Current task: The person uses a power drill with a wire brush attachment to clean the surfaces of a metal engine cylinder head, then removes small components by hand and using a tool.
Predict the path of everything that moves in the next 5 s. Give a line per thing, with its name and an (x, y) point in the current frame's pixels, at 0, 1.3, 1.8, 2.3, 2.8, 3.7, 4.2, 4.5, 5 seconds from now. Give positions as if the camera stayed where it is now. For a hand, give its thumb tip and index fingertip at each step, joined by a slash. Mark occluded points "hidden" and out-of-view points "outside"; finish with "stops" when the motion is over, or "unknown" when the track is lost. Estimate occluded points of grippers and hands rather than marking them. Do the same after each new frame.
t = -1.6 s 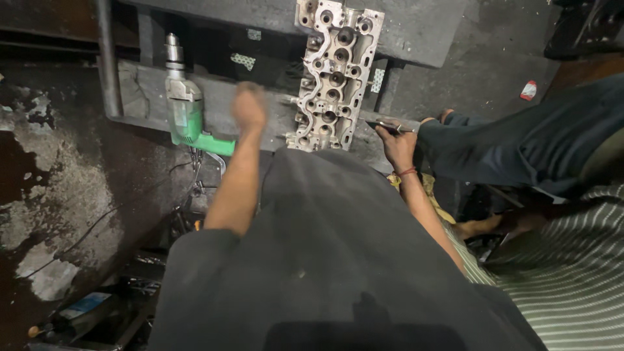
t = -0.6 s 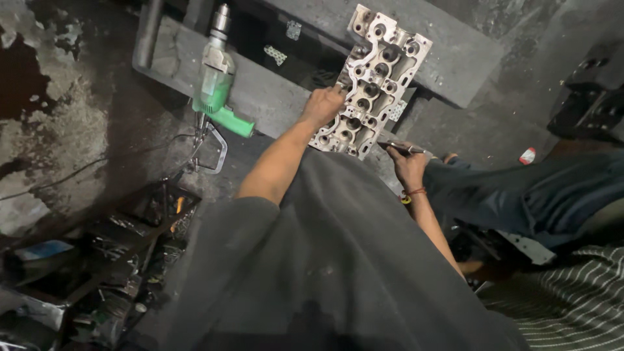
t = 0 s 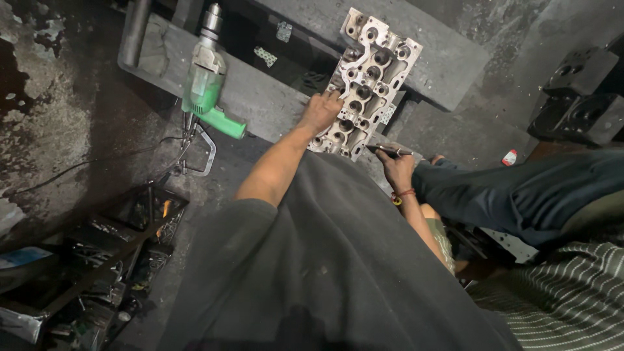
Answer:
dark metal rod-shaped hand tool: (389, 150) (398, 152) (398, 152) (392, 150) (393, 152) (399, 156) (398, 158) (397, 156) (403, 160)
left hand: (333, 108)/(337, 106) (336, 102)/(338, 100) (338, 88)/(332, 84) (335, 115)/(329, 108) (336, 113)/(329, 105) (329, 108)/(329, 107) (280, 105)/(278, 86) (349, 101)/(349, 94) (337, 101)/(337, 94)
right hand: (378, 151)/(381, 146) (386, 153)/(389, 149) (386, 153)/(389, 148) (382, 151)/(385, 148) (383, 154)/(386, 149) (388, 157)/(390, 152) (385, 158)/(388, 153) (385, 158)/(388, 153) (392, 160)/(395, 155)

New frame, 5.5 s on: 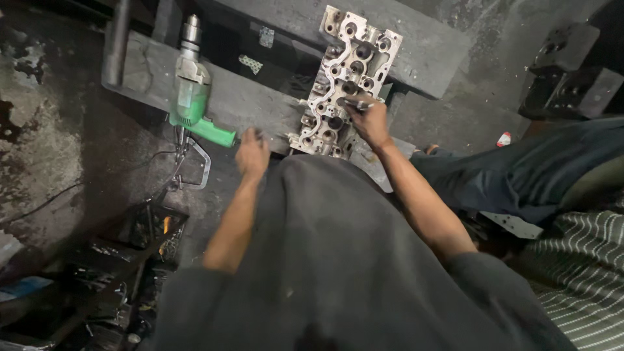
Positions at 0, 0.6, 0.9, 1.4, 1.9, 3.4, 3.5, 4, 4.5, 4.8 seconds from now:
dark metal rod-shaped hand tool: (358, 104) (342, 100) (339, 93) (340, 91) (341, 98) (346, 53) (357, 49) outside (379, 8) (379, 1)
left hand: (265, 139)/(256, 130) (229, 213)/(212, 208) (230, 210)/(212, 203) (218, 217)/(206, 210) (211, 211)/(199, 204) (226, 199)/(218, 197) (225, 201)/(215, 196) (228, 200)/(220, 198) stops
right hand: (345, 105)/(346, 98) (340, 100)/(333, 90) (337, 99)/(329, 88) (338, 92)/(332, 78) (336, 97)/(337, 84) (340, 57)/(344, 51) (353, 52)/(349, 46) outside/(386, 1) (369, 8)/(378, 17) outside/(374, 5)

